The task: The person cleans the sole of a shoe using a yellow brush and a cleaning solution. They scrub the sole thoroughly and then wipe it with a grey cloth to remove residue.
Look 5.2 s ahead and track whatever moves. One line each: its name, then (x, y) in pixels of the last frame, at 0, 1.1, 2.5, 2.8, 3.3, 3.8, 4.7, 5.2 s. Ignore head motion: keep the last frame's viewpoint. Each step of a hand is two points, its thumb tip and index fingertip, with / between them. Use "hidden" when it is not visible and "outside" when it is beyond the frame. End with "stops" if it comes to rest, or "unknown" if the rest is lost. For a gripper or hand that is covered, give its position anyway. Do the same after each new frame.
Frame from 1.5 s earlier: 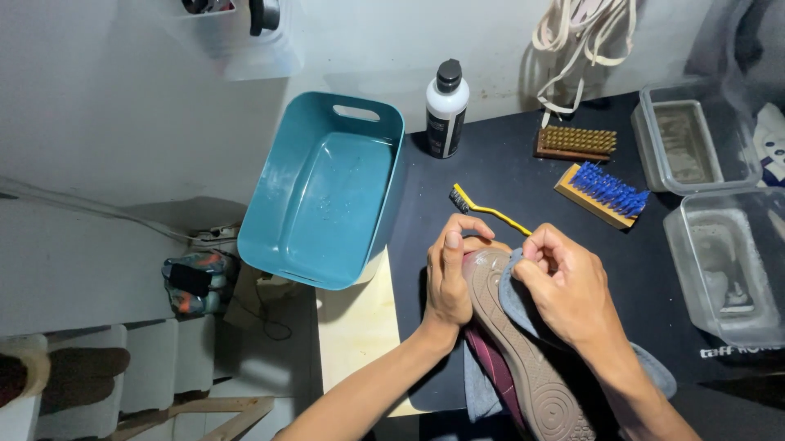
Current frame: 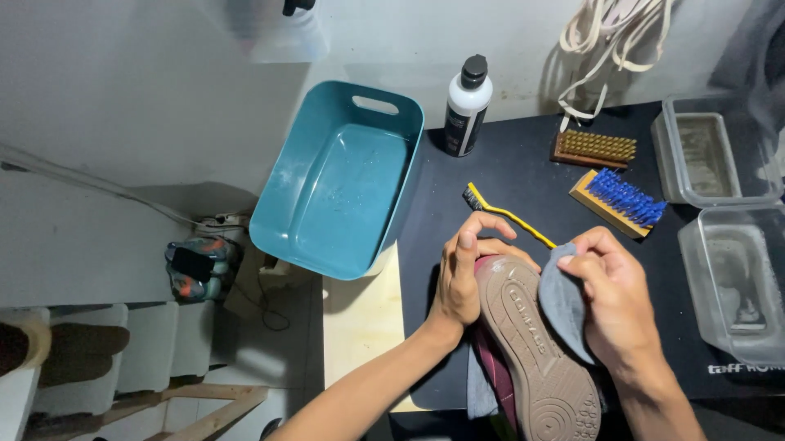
maroon shoe with brown sole: (535, 353) (521, 361) (520, 345) (516, 346) (520, 347) (526, 356) (530, 361) (527, 364)
grey cloth: (564, 309) (525, 309) (538, 318) (523, 306) (544, 346) (559, 375) (564, 367) (553, 360)
left hand: (463, 231)/(528, 269) (476, 252)/(517, 257) (456, 227)/(497, 240) (468, 232)/(518, 261) (465, 229)/(526, 269) (467, 230)/(506, 249) (468, 226)/(522, 277) (454, 225)/(490, 249)
right hand: (561, 260)/(576, 263) (538, 274)/(545, 270) (542, 315)/(546, 306) (525, 291)/(519, 287) (553, 361)/(540, 345) (571, 370)/(563, 371) (564, 355)/(564, 347) (562, 348)/(562, 342)

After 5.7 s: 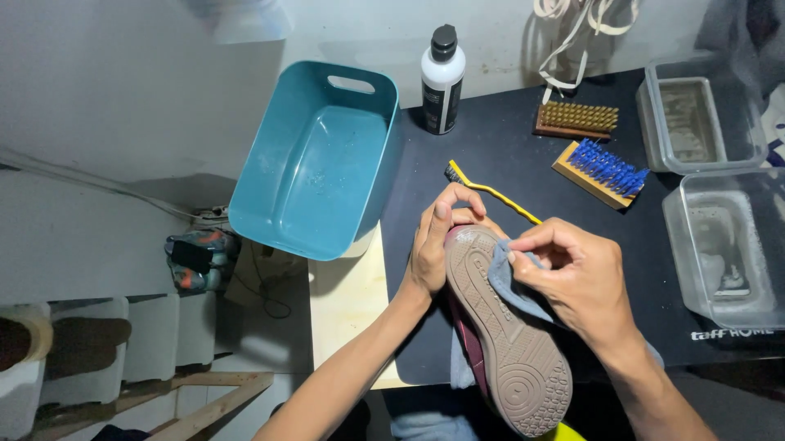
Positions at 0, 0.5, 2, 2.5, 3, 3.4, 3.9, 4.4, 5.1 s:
grey cloth: (521, 292) (524, 296) (568, 343) (570, 338) (590, 312) (577, 296) (571, 309) stops
left hand: (435, 197)/(476, 210) (439, 197)/(467, 217) (401, 231)/(465, 228) (405, 233)/(468, 228) (415, 231)/(474, 221) (415, 223)/(470, 221) (419, 216)/(469, 219) (411, 208)/(460, 210) (417, 192)/(476, 205)
right hand: (504, 254)/(516, 251) (518, 270)/(520, 264) (571, 346)/(569, 340) (575, 326)/(581, 326) (646, 258)/(661, 238) (570, 319)/(573, 299) (664, 274)/(661, 273) (513, 256)/(512, 249) (509, 210)/(505, 198)

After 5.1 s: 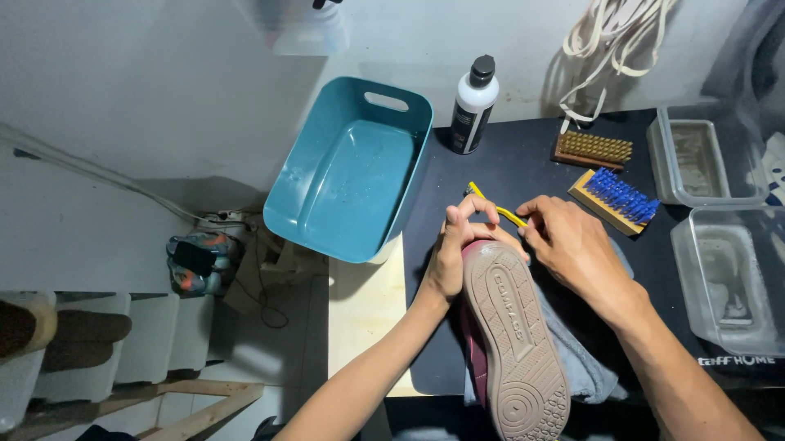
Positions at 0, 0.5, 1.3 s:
maroon shoe with brown sole: (515, 341) (519, 342) (535, 354)
thin yellow brush: (505, 213) (578, 199) outside
right hand: (527, 230)/(523, 219) (572, 221)/(576, 213) outside

